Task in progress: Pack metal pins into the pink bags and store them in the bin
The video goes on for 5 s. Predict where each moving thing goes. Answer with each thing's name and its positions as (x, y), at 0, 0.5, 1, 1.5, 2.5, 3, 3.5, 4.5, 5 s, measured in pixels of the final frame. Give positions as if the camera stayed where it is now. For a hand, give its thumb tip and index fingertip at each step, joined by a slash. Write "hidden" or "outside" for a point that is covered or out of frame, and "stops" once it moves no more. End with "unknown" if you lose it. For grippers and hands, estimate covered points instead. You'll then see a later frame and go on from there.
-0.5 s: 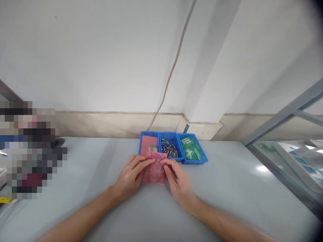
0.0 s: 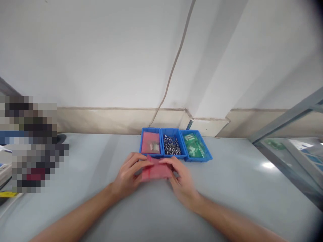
pink plastic bag: (156, 170) (157, 164) (157, 152) (153, 163) (150, 146) (152, 142) hidden hidden hidden
left hand: (146, 167)/(153, 163) (152, 183)/(150, 169) (141, 168)/(153, 158) (142, 162)/(151, 160) (144, 155)/(146, 144) (148, 153)/(150, 142) (162, 160)/(160, 139) (158, 154)/(159, 141) (158, 154)/(159, 142)
right hand: (167, 166)/(160, 164) (166, 160)/(169, 174) (171, 161)/(161, 161) (165, 166)/(160, 164) (167, 160)/(167, 160) (166, 162)/(164, 163) stops

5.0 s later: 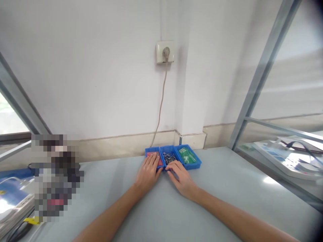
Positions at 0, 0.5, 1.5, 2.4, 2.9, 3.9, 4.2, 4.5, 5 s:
left hand: (161, 167)/(160, 157) (161, 168)/(161, 157) (162, 168)/(161, 157) (161, 168)/(161, 164) (161, 168)/(160, 162) (161, 168)/(158, 165) (162, 167)/(154, 157) (161, 166)/(154, 159) (161, 167)/(153, 166)
right hand: (170, 172)/(166, 171) (169, 173)/(165, 171) (169, 171)/(165, 165) (167, 175)/(160, 165) (166, 177)/(160, 164) (167, 178)/(159, 166) (167, 179)/(160, 167) (166, 179)/(159, 167) (165, 182)/(158, 167)

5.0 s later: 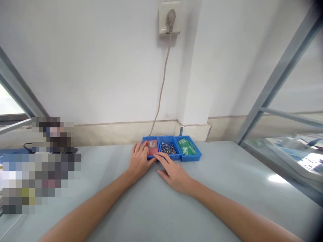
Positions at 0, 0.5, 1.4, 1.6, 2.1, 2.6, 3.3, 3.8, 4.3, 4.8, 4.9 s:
left hand: (157, 156)/(150, 154) (158, 157)/(151, 150) (157, 156)/(156, 147) (157, 156)/(157, 149) (158, 158)/(157, 151) (160, 163)/(161, 153) (161, 163)/(162, 159) (161, 162)/(156, 162) (161, 164)/(157, 167) (161, 167)/(158, 170) (161, 167)/(158, 170)
right hand: (160, 171)/(154, 156) (160, 170)/(154, 155) (164, 164)/(157, 153) (164, 164)/(157, 153) (164, 165)/(156, 153) (162, 165)/(155, 164) (162, 161)/(157, 172) (164, 159)/(156, 167) (163, 160)/(160, 175) (163, 163)/(160, 176) (163, 164)/(161, 178)

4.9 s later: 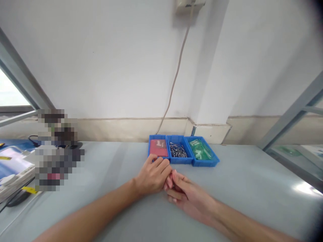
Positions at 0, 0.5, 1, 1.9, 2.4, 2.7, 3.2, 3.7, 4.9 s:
left hand: (171, 174)/(167, 176) (171, 171)/(169, 170) (175, 183)/(172, 180) (173, 183)/(167, 182) (177, 176)/(177, 180) (186, 184)/(196, 173) (180, 173)/(190, 175) (153, 148)/(154, 147) (160, 147)/(161, 142)
right hand: (173, 170)/(171, 187) (173, 167)/(168, 178) (172, 172)/(178, 182) (171, 175)/(177, 186) (175, 172)/(173, 162) (175, 172)/(173, 158) (174, 170)/(174, 181) (182, 176)/(177, 174) (177, 175)/(171, 176)

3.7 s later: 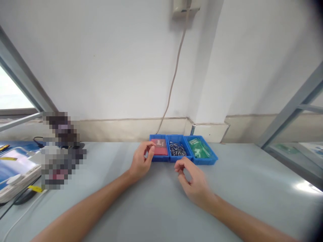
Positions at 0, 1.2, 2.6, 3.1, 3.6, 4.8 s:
stack of pink bags: (159, 147) (159, 147) (159, 150) (159, 151) (157, 154) (157, 155)
blue plastic bin: (159, 148) (159, 148) (158, 150) (158, 152) (157, 155) (157, 155)
left hand: (153, 147)/(154, 146) (159, 146)/(161, 141) (166, 139)/(163, 142) (166, 136)/(162, 144) (167, 138)/(161, 145) (170, 137)/(163, 147)
right hand: (181, 174)/(176, 171) (176, 172)/(170, 174) (174, 173)/(168, 176) (174, 174)/(168, 176) (173, 174)/(167, 176) (172, 175)/(162, 167)

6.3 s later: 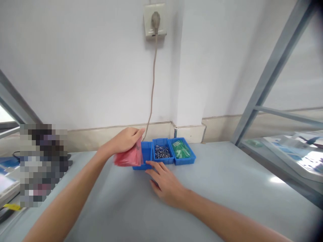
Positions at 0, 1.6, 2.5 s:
stack of pink bags: (130, 153) (114, 188) (113, 189)
left hand: (145, 129)/(138, 143) (105, 205)/(123, 180) (103, 208)/(125, 177)
right hand: (153, 181)/(145, 174) (152, 179)/(145, 163) (152, 182)/(143, 166)

